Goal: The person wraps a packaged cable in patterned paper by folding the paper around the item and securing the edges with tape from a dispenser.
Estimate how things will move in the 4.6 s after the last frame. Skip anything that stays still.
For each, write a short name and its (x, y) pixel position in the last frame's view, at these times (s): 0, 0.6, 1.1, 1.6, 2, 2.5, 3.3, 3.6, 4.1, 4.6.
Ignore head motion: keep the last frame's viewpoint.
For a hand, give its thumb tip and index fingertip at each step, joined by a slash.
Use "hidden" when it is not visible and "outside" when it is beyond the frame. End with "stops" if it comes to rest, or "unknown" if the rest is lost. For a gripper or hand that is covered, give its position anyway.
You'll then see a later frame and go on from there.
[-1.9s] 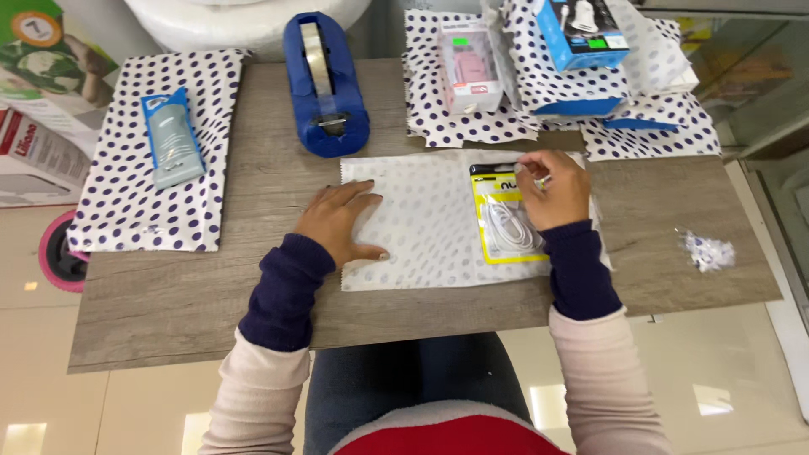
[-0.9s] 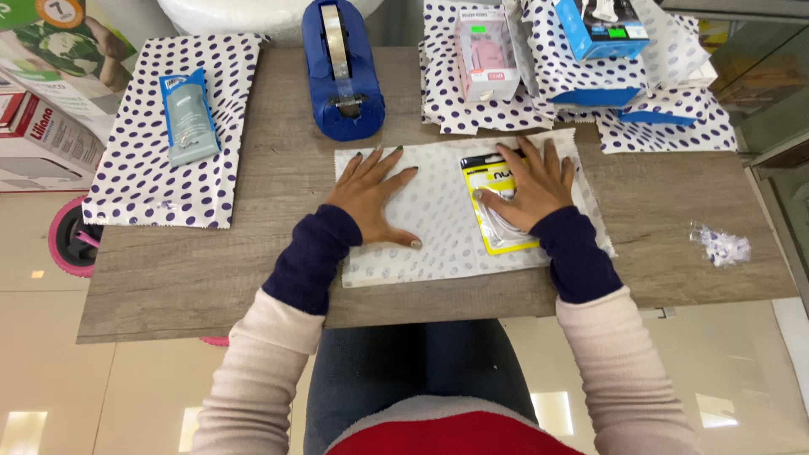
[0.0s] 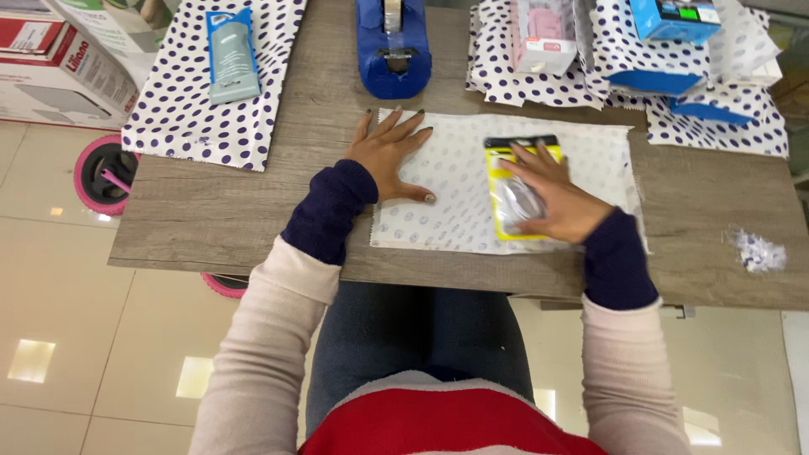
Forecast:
yellow packaged white cable: (526, 188) (437, 172) (430, 183) (435, 177) (436, 176) (442, 176) (435, 184) hidden hidden hidden
polka-dot wrapping paper sheet: (506, 185) (502, 177) (502, 177) (502, 177) (502, 177) (509, 181) (451, 169) (440, 181) (443, 179) (435, 180)
left hand: (433, 203)/(432, 130) (392, 216)/(404, 112) unknown
right hand: (505, 228)/(500, 154) (419, 219)/(420, 150) (429, 226)/(422, 165) (435, 221)/(427, 162) (439, 217)/(435, 150) (631, 221)/(665, 220) (487, 246)/(523, 183) (452, 260)/(455, 231) (456, 224)/(466, 186) (446, 235)/(460, 185)

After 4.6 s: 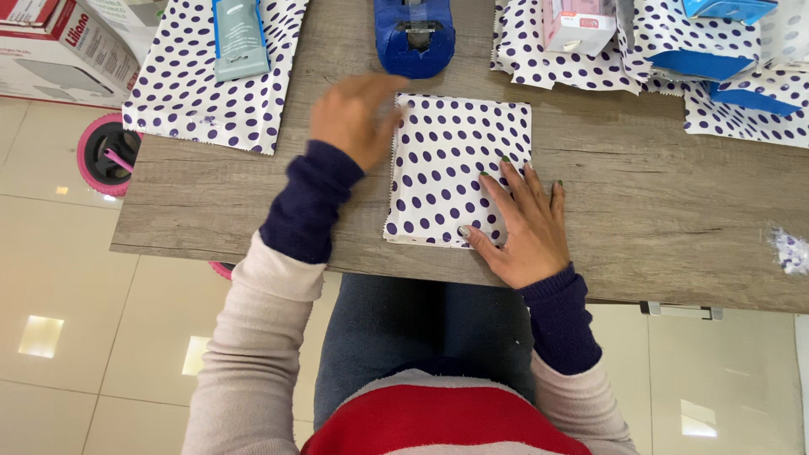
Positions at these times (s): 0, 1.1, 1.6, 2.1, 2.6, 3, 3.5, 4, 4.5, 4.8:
polka-dot wrapping paper sheet: (459, 171) (464, 178) (460, 181) (455, 187) (454, 185) (452, 185) stops
left hand: (398, 104)/(404, 89) (436, 113)/(437, 110) (430, 117)/(434, 102) (423, 112)/(434, 109) (415, 108)/(424, 115) (424, 121)/(424, 121) (445, 140)/(416, 119) (392, 116)/(390, 125) (395, 95)/(407, 96) (396, 98)/(398, 108)
right hand: (467, 230)/(484, 177) (511, 121)/(511, 101) (511, 107)/(507, 103) (509, 114)/(504, 112) (511, 117)/(503, 122) (502, 129)/(483, 118) (511, 142)/(503, 124) (516, 144)/(489, 112) stops

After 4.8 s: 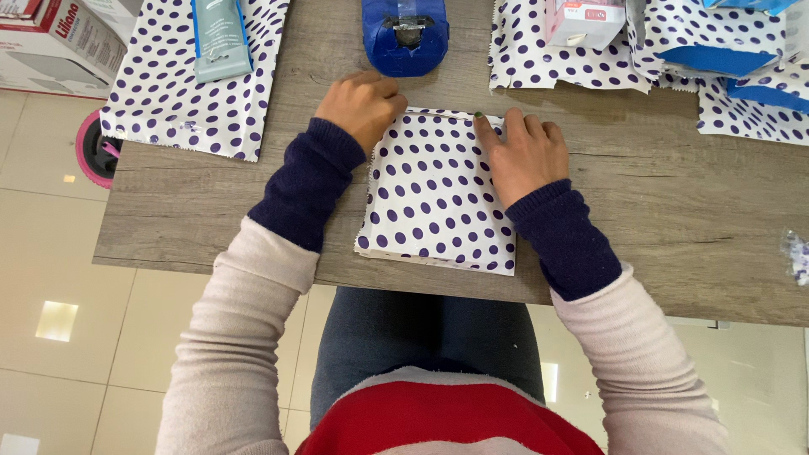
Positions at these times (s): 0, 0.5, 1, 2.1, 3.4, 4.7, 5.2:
polka-dot wrapping paper sheet: (439, 190) (438, 193) (440, 192) (439, 201) (442, 196) (432, 209) (429, 213)
piece of clear tape: hidden hidden hidden hidden hidden (404, 1) (413, 32)
left hand: (384, 99)/(386, 109) (391, 117)/(390, 124) (433, 140)/(424, 115) (418, 105)/(423, 118) (420, 135)/(423, 130) (410, 123)/(392, 90) (416, 133)/(386, 46)
right hand: (506, 144)/(484, 117) (489, 135)/(469, 118) (489, 139)/(480, 126) (491, 126)/(483, 127) (505, 156)/(502, 145) (404, 2)/(397, 31) (415, 33)/(416, 36)

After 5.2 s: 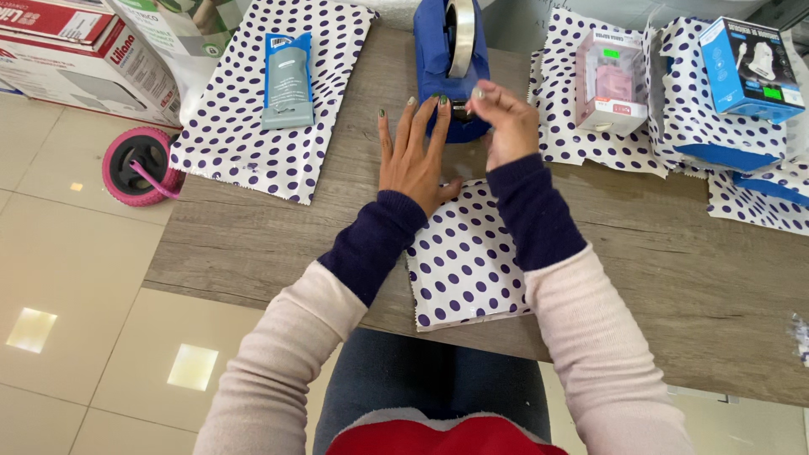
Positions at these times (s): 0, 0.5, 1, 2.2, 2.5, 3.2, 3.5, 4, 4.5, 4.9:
polka-dot wrapping paper sheet: (466, 254) (465, 253) (471, 254) (483, 250) stops
piece of clear tape: (470, 96) (471, 107) (473, 112) (486, 166) (478, 160) (479, 163) (483, 170) stops
left hand: (459, 180)/(446, 106) (456, 177)/(461, 102) (461, 175)/(467, 108) (467, 175)/(469, 169) (478, 167)/(465, 160) (474, 165)/(472, 169) (473, 172)/(471, 177) stops
right hand: (472, 97)/(473, 100) (475, 115)/(464, 133) (473, 111)/(467, 134) (492, 168)/(501, 136) (494, 165)/(481, 158) (495, 169)/(482, 143) (496, 161)/(501, 136) (484, 165)/(491, 156) (476, 169)/(485, 155) (481, 162)/(484, 154)

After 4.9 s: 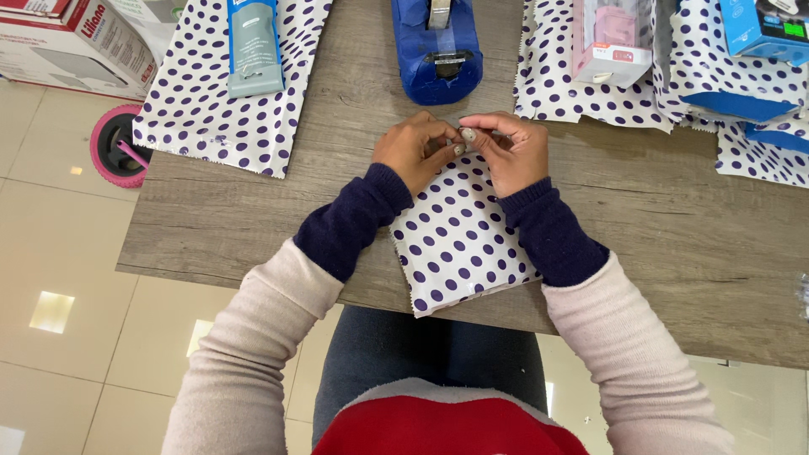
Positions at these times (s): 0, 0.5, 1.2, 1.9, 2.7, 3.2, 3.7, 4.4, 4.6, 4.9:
polka-dot wrapping paper sheet: (464, 227) (464, 227) (464, 228) (469, 228) (534, 254) stops
piece of clear tape: (463, 139) (464, 136) (464, 140) (497, 117) (517, 130) (524, 167) (513, 183) (504, 187) (505, 182) (510, 175)
left hand: (456, 145)/(455, 142) (456, 148)/(457, 143) (454, 151)/(457, 140) (440, 158)/(457, 158) (485, 234)/(484, 230) (491, 212)/(493, 216) (501, 213)/(495, 217) (496, 213)/(496, 218) stops
right hand: (460, 128)/(464, 119) (455, 136)/(465, 118) (464, 129)/(469, 129) (496, 114)/(496, 110) (519, 127)/(523, 118) (531, 173)/(529, 158) (517, 186)/(532, 157) (508, 188)/(542, 155) (512, 186)/(531, 155) (534, 167)/(538, 148)

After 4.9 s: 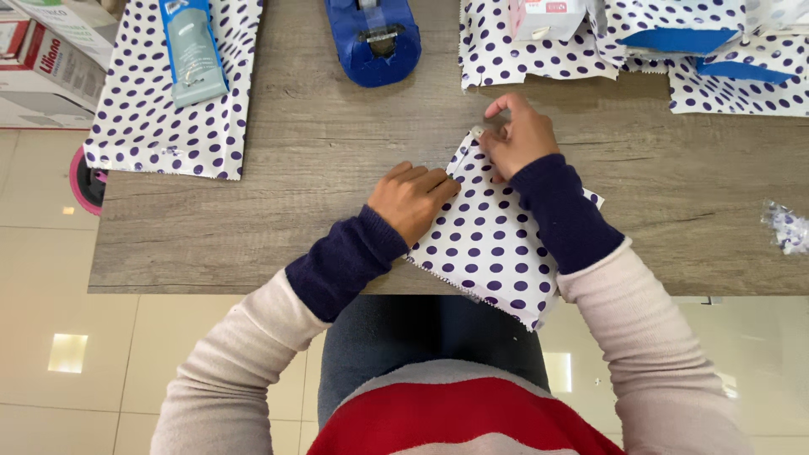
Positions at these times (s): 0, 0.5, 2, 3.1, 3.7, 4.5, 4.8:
polka-dot wrapping paper sheet: (501, 229) (489, 174) (475, 187) stops
piece of clear tape: hidden hidden (384, 54) (389, 66) (396, 115) (407, 111) (403, 118)
left hand: (449, 187)/(452, 191) (416, 174)/(419, 147) (419, 197)/(358, 68) (413, 195)/(374, 56) (408, 188)/(359, 63) (440, 158)/(388, 68) (406, 122)/(385, 84)
right hand: (486, 139)/(487, 119) (511, 102)/(510, 97) (387, 59)/(390, 71) (391, 72)/(393, 93) (399, 163)/(393, 108) (400, 178)/(407, 119) (400, 181)/(409, 128)

